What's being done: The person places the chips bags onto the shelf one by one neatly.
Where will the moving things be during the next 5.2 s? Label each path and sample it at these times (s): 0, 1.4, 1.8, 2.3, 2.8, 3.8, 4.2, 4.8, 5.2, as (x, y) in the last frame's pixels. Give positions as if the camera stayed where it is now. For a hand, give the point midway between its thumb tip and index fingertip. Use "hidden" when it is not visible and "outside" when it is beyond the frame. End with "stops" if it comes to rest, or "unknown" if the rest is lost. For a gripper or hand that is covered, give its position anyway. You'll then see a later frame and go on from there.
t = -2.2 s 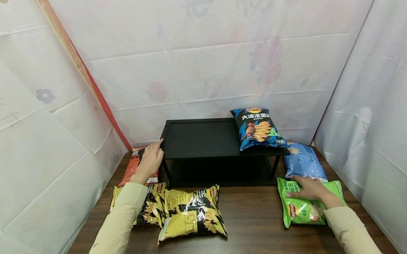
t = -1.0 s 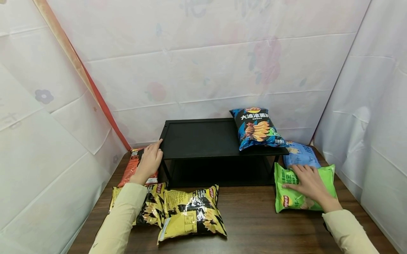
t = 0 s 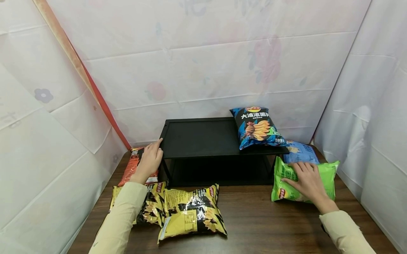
green Lay's chips bag: (305, 183) (308, 179) (308, 180) (309, 181) (310, 181) (309, 183) (308, 185) (308, 189) (305, 192)
right hand: (282, 174) (282, 174) (280, 169) (280, 171) (281, 172) (275, 176) (275, 178) (275, 184) (272, 190)

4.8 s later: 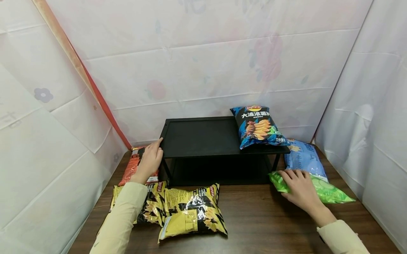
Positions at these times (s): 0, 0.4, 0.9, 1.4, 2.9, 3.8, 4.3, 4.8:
green Lay's chips bag: (309, 188) (306, 191) (302, 198) (300, 199) (299, 198) (295, 190) (290, 186) (287, 184)
right hand: (276, 184) (273, 190) (273, 197) (279, 193) (281, 191) (278, 187) (274, 185) (270, 186)

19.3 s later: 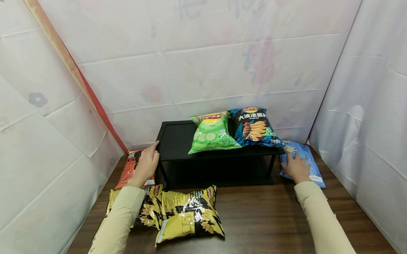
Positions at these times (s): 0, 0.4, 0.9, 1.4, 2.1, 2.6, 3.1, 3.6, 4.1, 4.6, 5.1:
light blue chips bag: (301, 163) (301, 163) (302, 163) (303, 163) (303, 163) (301, 162) (299, 159) (296, 156) (293, 154) stops
right hand: (281, 159) (278, 164) (279, 166) (280, 168) (285, 165) (286, 162) (289, 158) (293, 152) (292, 147) (294, 147) (296, 150)

